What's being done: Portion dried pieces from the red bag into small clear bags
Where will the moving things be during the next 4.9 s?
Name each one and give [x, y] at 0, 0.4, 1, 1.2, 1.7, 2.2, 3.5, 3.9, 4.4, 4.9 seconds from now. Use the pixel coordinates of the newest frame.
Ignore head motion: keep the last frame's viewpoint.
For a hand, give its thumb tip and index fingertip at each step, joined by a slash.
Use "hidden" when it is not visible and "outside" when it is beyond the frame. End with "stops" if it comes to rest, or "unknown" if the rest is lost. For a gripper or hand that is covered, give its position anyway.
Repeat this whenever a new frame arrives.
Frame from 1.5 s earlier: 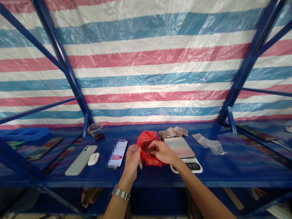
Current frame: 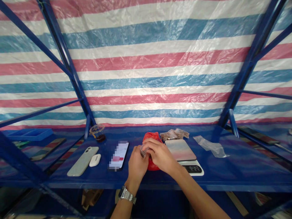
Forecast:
small clear zip bag: [143, 153] [141, 153] [139, 150] [140, 150] [137, 148] [144, 150] [139, 147] [141, 152] [138, 147] [143, 148]
small clear scoop cup: [146, 148] [156, 149] [154, 149] [155, 151] [150, 146] [147, 146] [155, 148] [156, 147] [154, 146] [149, 144]
left hand: [146, 150]/[146, 151] [145, 152]/[142, 153] [146, 148]/[144, 149] [147, 148]/[145, 149] [142, 147]/[141, 148] [146, 148]/[146, 148] [141, 146]/[140, 145] [144, 152]/[142, 152] [144, 147]/[143, 147] [146, 147]/[145, 148]
right hand: [149, 150]/[142, 153] [160, 151]/[153, 149] [158, 152]/[151, 148] [158, 153]/[150, 149] [153, 150]/[148, 146] [152, 149]/[140, 146] [156, 150]/[154, 148] [161, 148]/[155, 144] [156, 149]/[151, 145] [151, 146]/[145, 142]

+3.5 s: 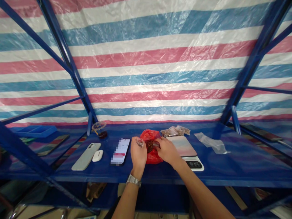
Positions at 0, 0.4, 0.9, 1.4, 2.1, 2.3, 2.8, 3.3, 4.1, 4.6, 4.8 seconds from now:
small clear zip bag: [140, 144] [142, 148] [139, 144] [144, 145] [138, 141] [141, 140] [156, 141] [180, 146] stops
small clear scoop cup: [156, 144] [157, 143] [155, 143] [149, 141] [153, 139] [152, 140] [148, 143] [144, 146] stops
left hand: [142, 142]/[141, 141] [145, 148]/[143, 148] [145, 144]/[143, 143] [147, 144]/[146, 144] [141, 141]/[138, 137] [144, 143]/[140, 135] [164, 148]/[153, 131] [155, 158]/[160, 153] [137, 139]/[139, 136] [136, 139]/[135, 135] [138, 139]/[139, 136]
right hand: [156, 146]/[155, 144] [162, 144]/[156, 141] [156, 145]/[151, 141] [151, 142]/[146, 139] [152, 141]/[150, 133] [147, 144]/[143, 143] [163, 134]/[160, 133] [186, 136]/[184, 133] [167, 140]/[162, 139] [180, 128]/[174, 125] [191, 129]/[186, 127]

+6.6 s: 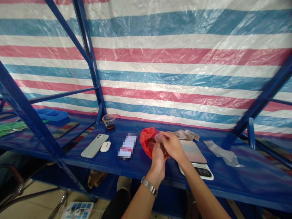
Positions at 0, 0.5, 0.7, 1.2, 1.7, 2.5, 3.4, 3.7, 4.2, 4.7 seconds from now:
small clear zip bag: [161, 142] [163, 143] [162, 142] [163, 135] [189, 151] [190, 152] [187, 143] [168, 142] [159, 139] [161, 141]
left hand: [161, 141]/[166, 142] [161, 141]/[166, 142] [160, 139]/[166, 139] [161, 140]/[160, 130] [164, 141]/[166, 137] [179, 158]/[189, 159] [178, 148]/[177, 143] [167, 139]/[166, 141] [160, 139]/[164, 140] [160, 140]/[165, 140]
right hand: [163, 136]/[158, 133] [164, 135]/[159, 133] [163, 136]/[159, 134] [169, 134]/[167, 133] [195, 141]/[192, 140] [198, 142]/[195, 142] [191, 135]/[188, 138] [170, 131]/[169, 130] [161, 134]/[157, 133] [164, 136]/[158, 134]

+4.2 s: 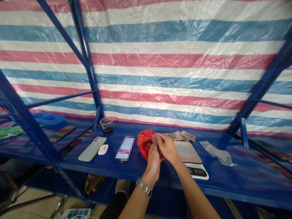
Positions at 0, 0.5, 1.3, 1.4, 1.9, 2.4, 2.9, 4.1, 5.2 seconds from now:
small clear zip bag: [156, 141] [158, 143] [182, 148] [184, 152] [184, 152] [184, 152] [183, 150] [140, 145] hidden
small clear scoop cup: [148, 147] [148, 147] [148, 147] [148, 147] [148, 147] [148, 147] [148, 147] [154, 147] [160, 146]
left hand: [157, 140]/[161, 141] [157, 142]/[162, 142] [162, 143]/[161, 134] [161, 143]/[161, 135] [166, 147]/[168, 141] [168, 147]/[172, 143] [175, 153]/[178, 147] [145, 147]/[147, 146] unknown
right hand: [157, 136]/[154, 135] [160, 137]/[155, 135] [184, 137]/[183, 139] [188, 141]/[187, 142] [198, 142]/[194, 144] [195, 142]/[192, 147] [188, 141]/[186, 143] [157, 151]/[150, 146] [160, 149]/[154, 144]

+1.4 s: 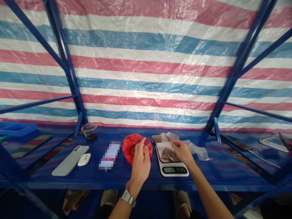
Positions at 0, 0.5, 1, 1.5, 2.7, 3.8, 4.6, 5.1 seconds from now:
small clear zip bag: [168, 153] [168, 153] [168, 153] [167, 152] [125, 151] hidden [136, 150] [131, 153]
small clear scoop cup: [134, 150] [134, 150] [134, 150] [134, 150] [141, 151] [146, 150] [139, 146] [144, 150]
left hand: [146, 146]/[145, 138] [150, 150]/[152, 144] [152, 150]/[156, 146] [159, 155]/[161, 149] [131, 153]/[132, 151] unknown
right hand: [171, 142]/[171, 144] [180, 143]/[178, 144] [177, 143]/[176, 148] [171, 142]/[170, 144] [143, 155]/[136, 150] [146, 153]/[140, 148] [144, 147]/[134, 146] [148, 154]/[141, 149]

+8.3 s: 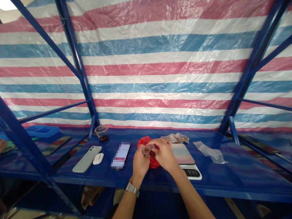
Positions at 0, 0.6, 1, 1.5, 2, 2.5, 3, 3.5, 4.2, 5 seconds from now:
small clear zip bag: [146, 151] [143, 149] [145, 147] [154, 148] [180, 153] [179, 152] [179, 152] [179, 152] [179, 155] [166, 154]
left hand: [147, 153]/[149, 150] [144, 151]/[145, 149] [147, 150]/[144, 139] [162, 150]/[159, 142] [158, 148]/[153, 142] [156, 160]/[162, 156] [155, 156]/[159, 152] [161, 151]/[162, 147] [171, 159]/[175, 157] [173, 153]/[172, 157]
right hand: [156, 149]/[148, 146] [159, 148]/[154, 143] [150, 148]/[145, 147] [157, 144]/[156, 137] [181, 142]/[181, 140] [189, 138]/[186, 138] [191, 138]/[187, 138] [189, 142]/[186, 141] [181, 146]/[180, 146] [167, 143]/[165, 146]

